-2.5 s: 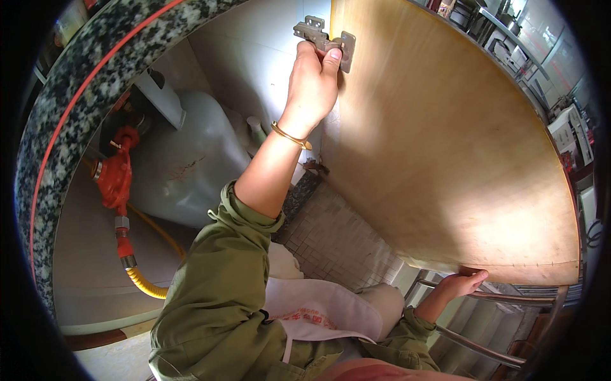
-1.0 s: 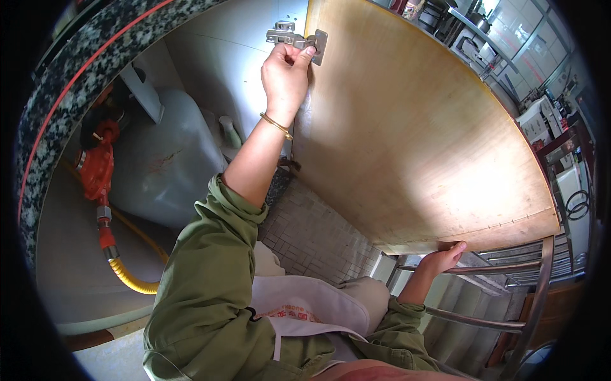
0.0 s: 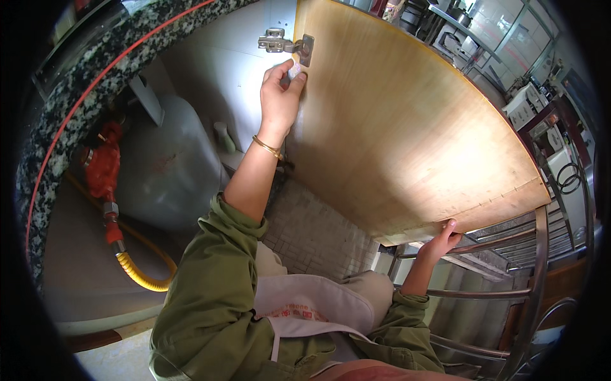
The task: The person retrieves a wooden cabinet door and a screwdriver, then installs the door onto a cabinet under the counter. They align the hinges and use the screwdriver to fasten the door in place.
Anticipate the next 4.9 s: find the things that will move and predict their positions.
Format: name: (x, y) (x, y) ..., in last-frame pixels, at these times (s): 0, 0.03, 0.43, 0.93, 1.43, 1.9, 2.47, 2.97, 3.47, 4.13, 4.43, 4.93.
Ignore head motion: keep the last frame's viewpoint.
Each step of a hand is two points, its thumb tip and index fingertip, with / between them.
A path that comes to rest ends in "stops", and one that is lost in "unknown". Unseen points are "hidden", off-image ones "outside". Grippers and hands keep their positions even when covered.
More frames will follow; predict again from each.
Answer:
wooden cabinet door: (401, 129) (401, 128) (406, 139) (451, 157) (461, 182) (468, 184) (463, 178) (466, 179) (468, 179) (468, 187) (465, 183) (457, 171)
left hand: (303, 77)/(291, 62) (304, 78)/(290, 62) (344, 55)/(335, 26) (435, 72)/(445, 61) (441, 87)/(433, 70) (444, 100)/(432, 80) (432, 98)/(422, 79) (436, 103)/(426, 83) (438, 105)/(428, 85) (439, 92)/(438, 85) (438, 91)/(439, 81) (438, 93)/(437, 80)
right hand: (453, 222)/(454, 220) (453, 222)/(454, 220) (452, 221)/(455, 219) (431, 227)/(453, 232) unknown

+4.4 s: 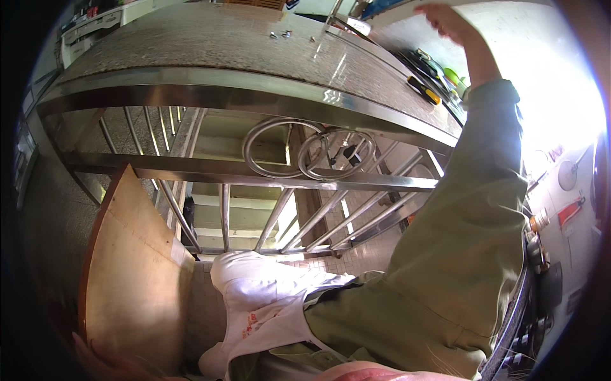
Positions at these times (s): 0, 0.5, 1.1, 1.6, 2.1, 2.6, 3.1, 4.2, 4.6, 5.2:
wooden cabinet door: (134, 276) (125, 280) (117, 353) (128, 320) (181, 330) (160, 314) (167, 324) hidden (148, 229) (104, 277)
black and yellow screwdriver: (416, 86) (306, 174) (155, 312) (157, 331) (164, 330) (175, 337) (226, 340) (230, 332) stops
right hand: (424, 11)/(417, 12) (412, 74)/(413, 81) (183, 317)/(178, 309) (174, 326)/(171, 314) (172, 325)/(166, 312) (179, 325)/(174, 316) (227, 323)/(220, 321) (208, 315)/(207, 317) (202, 275)/(203, 273) (200, 267)/(195, 258)

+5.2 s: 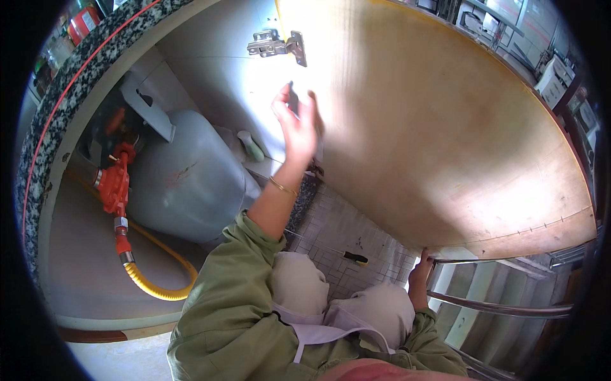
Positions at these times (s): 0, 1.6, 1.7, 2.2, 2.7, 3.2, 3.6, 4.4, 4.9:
wooden cabinet door: (430, 133) (430, 188) (438, 172) (431, 120) (436, 121) (435, 123) (434, 121) (437, 147) (436, 128)
left hand: (317, 99)/(292, 86) (300, 77)/(294, 76) (297, 84)/(291, 84) (298, 60)/(293, 58) (300, 51)/(290, 49) (292, 42)/(289, 49) (284, 45)/(284, 49) (244, 57)/(253, 53) (284, 42)/(286, 42)
right hand: (422, 250)/(430, 247) (518, 210)/(516, 207) (515, 214)/(513, 210) (511, 221)/(511, 217) (505, 232)/(511, 226) (508, 230)/(510, 226) (500, 231)/(510, 226) (495, 236)/(514, 231) (500, 254)/(512, 254)

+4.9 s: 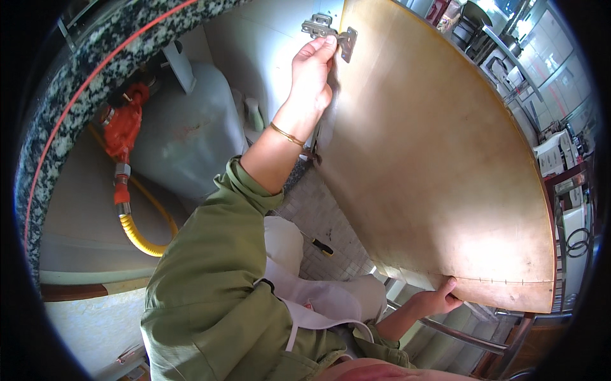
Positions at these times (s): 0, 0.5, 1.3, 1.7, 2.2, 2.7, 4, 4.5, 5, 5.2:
wooden cabinet door: (434, 162) (437, 161) (435, 157) (435, 154) (437, 157) (426, 156) (424, 148) (424, 147) (418, 148) (418, 148)
left hand: (333, 38)/(334, 38) (338, 36)/(338, 36) (346, 40)/(306, 25) (349, 41)/(307, 20) (356, 45)/(307, 22) (351, 45)/(303, 24) (355, 34)/(318, 10) (354, 34)/(317, 17) (349, 40)/(312, 20) (356, 40)/(319, 18)
right hand: (453, 280)/(463, 283) (451, 281)/(460, 282) (453, 283)/(460, 283) (452, 288)/(460, 285) (458, 282)/(472, 288) (458, 81)/(489, 82) (469, 74)/(495, 72) (469, 80)/(508, 86) (465, 84)/(498, 80) (473, 80)/(494, 74)

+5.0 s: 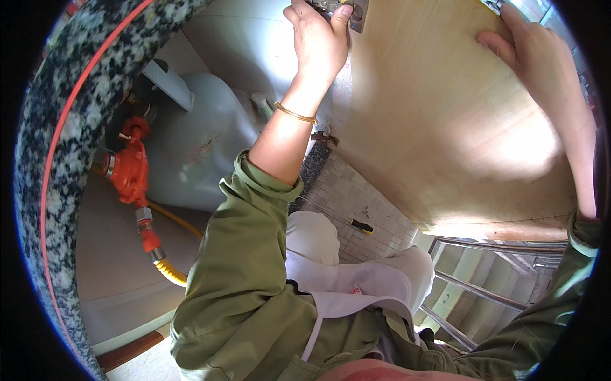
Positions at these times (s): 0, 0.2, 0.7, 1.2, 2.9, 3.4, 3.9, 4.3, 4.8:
wooden cabinet door: (456, 119) (455, 118) (449, 116) (446, 126) hidden (424, 182) (425, 191) (429, 171) (432, 170)
right hand: (495, 47)/(525, 42) (498, 41)/(516, 32) (491, 41)/(515, 38) (491, 57)/(513, 52) (458, 257)/(454, 260) (461, 235)/(476, 236) (415, 227)/(425, 222) (414, 226)/(419, 223) (429, 223)/(433, 219)

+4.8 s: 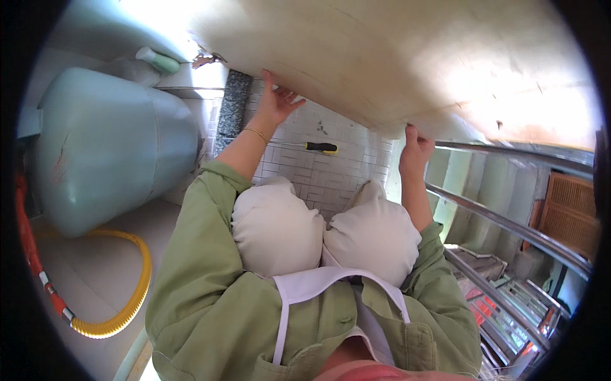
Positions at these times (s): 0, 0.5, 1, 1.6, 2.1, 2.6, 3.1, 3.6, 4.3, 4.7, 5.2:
wooden cabinet door: (391, 57) (370, 48) outside outside outside outside outside outside outside outside outside
left hand: (263, 70)/(293, 83) (267, 63)/(294, 70) (253, 63)/(241, 65) outside outside outside unknown
right hand: (404, 127)/(410, 120) (417, 99)/(425, 95) (419, 96)/(418, 92) (416, 103)/(427, 95) (406, 108)/(417, 100) (405, 122)/(413, 117) (400, 130)/(409, 123) (401, 131)/(410, 126) (398, 137)/(409, 131) (415, 141)/(428, 134) (427, 143)/(441, 138)

